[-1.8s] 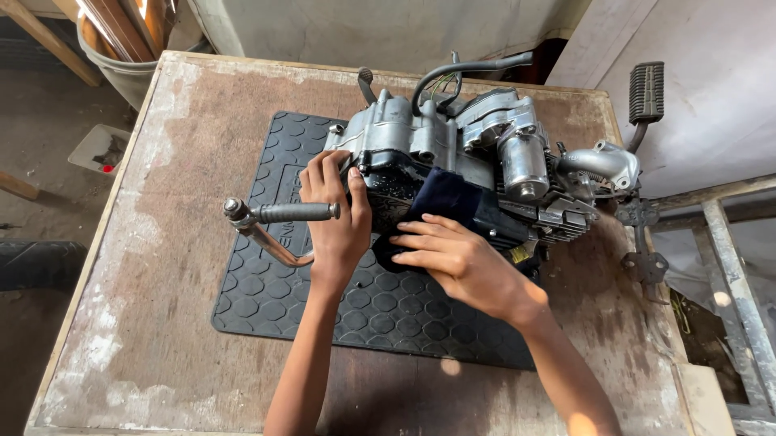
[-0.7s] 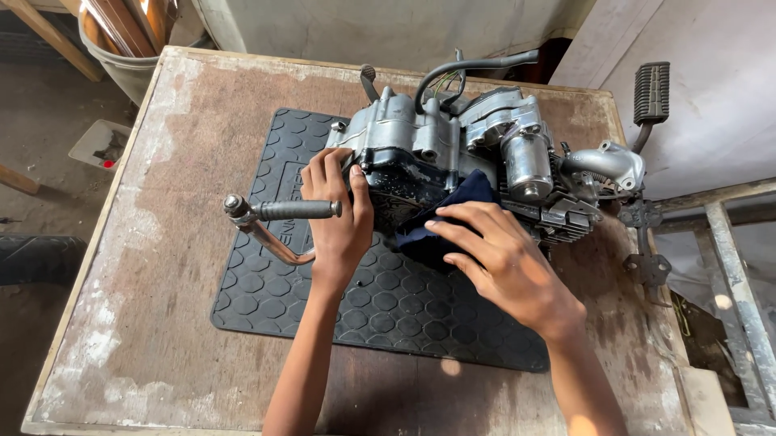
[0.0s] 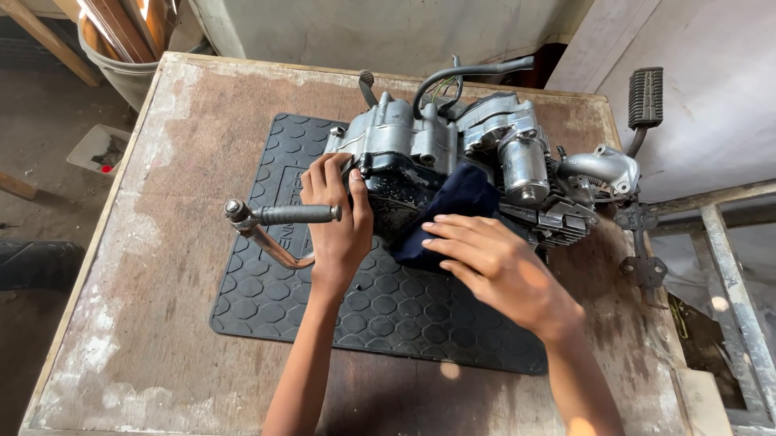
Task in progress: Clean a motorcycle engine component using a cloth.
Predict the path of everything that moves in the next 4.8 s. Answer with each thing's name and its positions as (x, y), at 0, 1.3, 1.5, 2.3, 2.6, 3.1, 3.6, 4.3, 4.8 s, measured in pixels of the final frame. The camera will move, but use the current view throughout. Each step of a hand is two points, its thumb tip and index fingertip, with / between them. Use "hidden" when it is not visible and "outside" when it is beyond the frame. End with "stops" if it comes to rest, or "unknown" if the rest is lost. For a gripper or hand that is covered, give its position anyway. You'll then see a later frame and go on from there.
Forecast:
dark navy cloth: (449, 213) (447, 219) (418, 220) (433, 224) (460, 218) (452, 222) (444, 230) (446, 230) (424, 229)
right hand: (441, 262)/(427, 247) (414, 265)/(404, 258) (405, 283)/(398, 270) (401, 277)/(399, 267) (427, 267)/(425, 253) (398, 276)/(398, 244) (438, 251)/(433, 242) (444, 261)/(439, 248) (401, 272)/(395, 270)

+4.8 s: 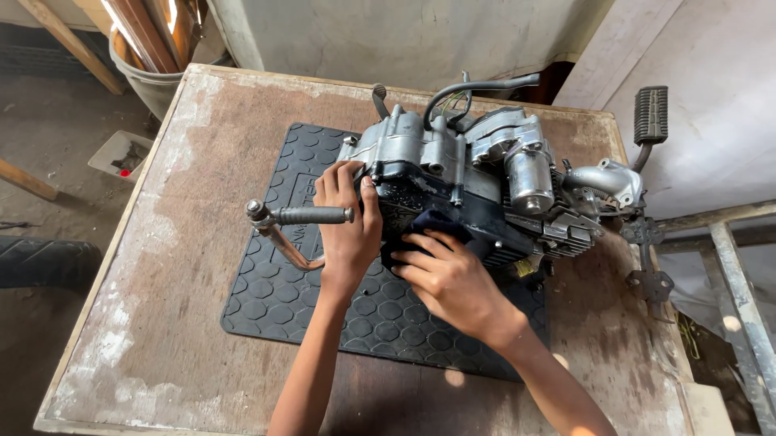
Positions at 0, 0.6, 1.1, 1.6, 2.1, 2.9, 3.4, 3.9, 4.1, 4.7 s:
dark navy cloth: (429, 234) (455, 231) (452, 230) (443, 229) (460, 234) (460, 225) (436, 229) (469, 226) (466, 226) (455, 224)
right hand: (406, 275)/(400, 272) (425, 265)/(419, 250) (434, 262)/(429, 248) (403, 269)/(399, 264) (459, 261)/(452, 245) (452, 266)/(445, 252) (415, 273)/(402, 267) (459, 267)/(444, 255) (452, 268)/(431, 258) (442, 267)/(433, 257)

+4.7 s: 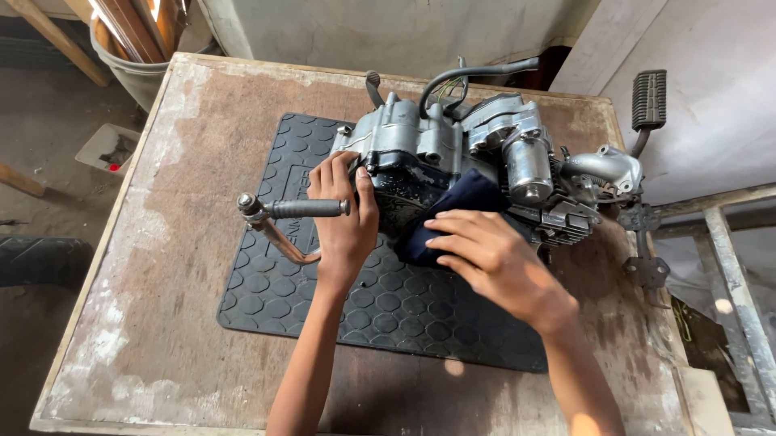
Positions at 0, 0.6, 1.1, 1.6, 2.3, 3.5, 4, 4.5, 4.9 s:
dark navy cloth: (451, 213) (427, 229) (460, 211) (427, 216) (428, 215) (452, 214) (428, 224) (467, 225) (433, 223)
right hand: (439, 257)/(430, 247) (411, 261)/(399, 260) (455, 257)/(446, 248) (424, 258)/(417, 253) (421, 260)/(411, 253) (435, 258)/(431, 247) (405, 262)/(405, 256) (455, 265)/(454, 243) (401, 276)/(404, 261)

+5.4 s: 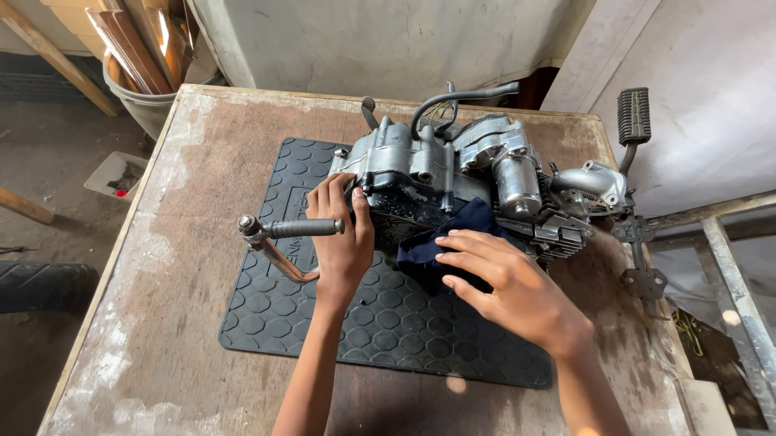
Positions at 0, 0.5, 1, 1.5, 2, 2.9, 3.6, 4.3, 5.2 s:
dark navy cloth: (451, 237) (421, 237) (460, 237) (426, 238) (456, 230) (456, 234) (452, 236) (471, 243) (463, 242)
right hand: (446, 279)/(441, 262) (396, 288)/(396, 279) (446, 281)/(440, 265) (399, 296)/(396, 283) (431, 289)/(423, 269) (440, 247)/(439, 243) (407, 270)/(414, 248) (442, 281)/(439, 242) (438, 279)/(425, 251)

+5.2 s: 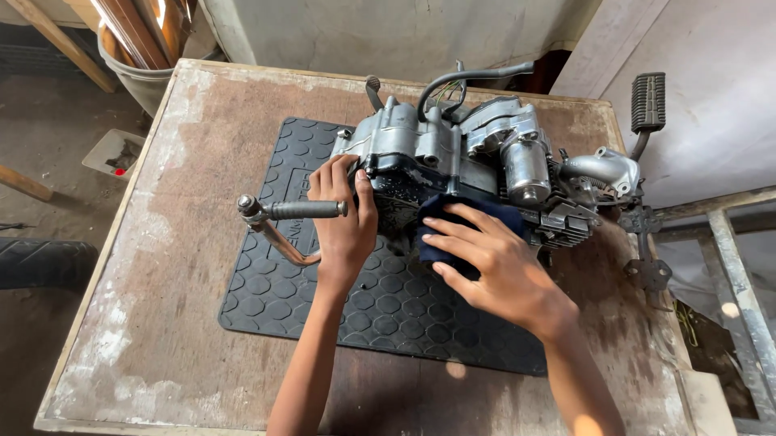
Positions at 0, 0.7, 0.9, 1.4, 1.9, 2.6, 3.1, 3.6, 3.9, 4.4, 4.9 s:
dark navy cloth: (467, 230) (445, 239) (437, 242) (447, 236) (438, 237) (472, 236) (467, 233) (458, 234) (468, 235) (460, 237) (479, 237)
right hand: (440, 267)/(427, 238) (431, 269)/(414, 252) (451, 251)/(419, 251) (409, 254)/(395, 266) (433, 253)/(423, 255) (459, 257)/(442, 257) (430, 272)/(417, 267) (406, 276)/(400, 270) (425, 279)/(412, 272) (408, 285)/(395, 276) (450, 265)/(432, 253)

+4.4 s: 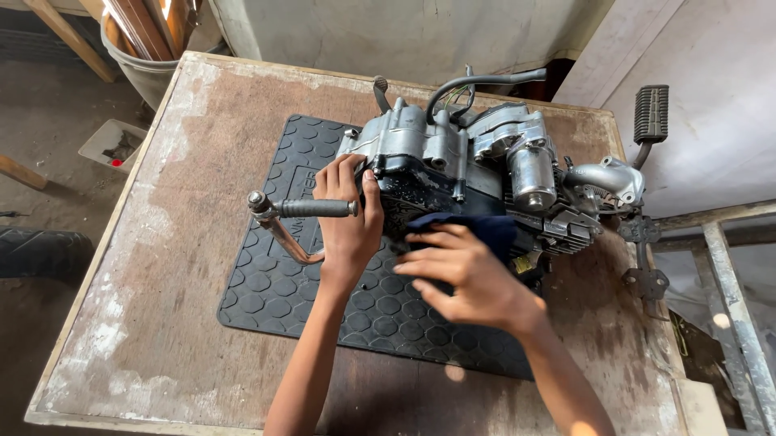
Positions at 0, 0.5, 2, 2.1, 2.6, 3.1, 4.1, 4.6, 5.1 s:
dark navy cloth: (466, 237) (485, 238) (452, 234) (457, 233) (426, 236) (439, 235) (438, 231) (474, 240) (452, 230)
right hand: (413, 283)/(399, 274) (456, 265)/(437, 252) (464, 278)/(451, 262) (474, 276)/(461, 256) (421, 283)/(412, 265) (447, 267)/(437, 256) (426, 280)/(412, 265) (473, 282)/(453, 261) (433, 284)/(417, 267)

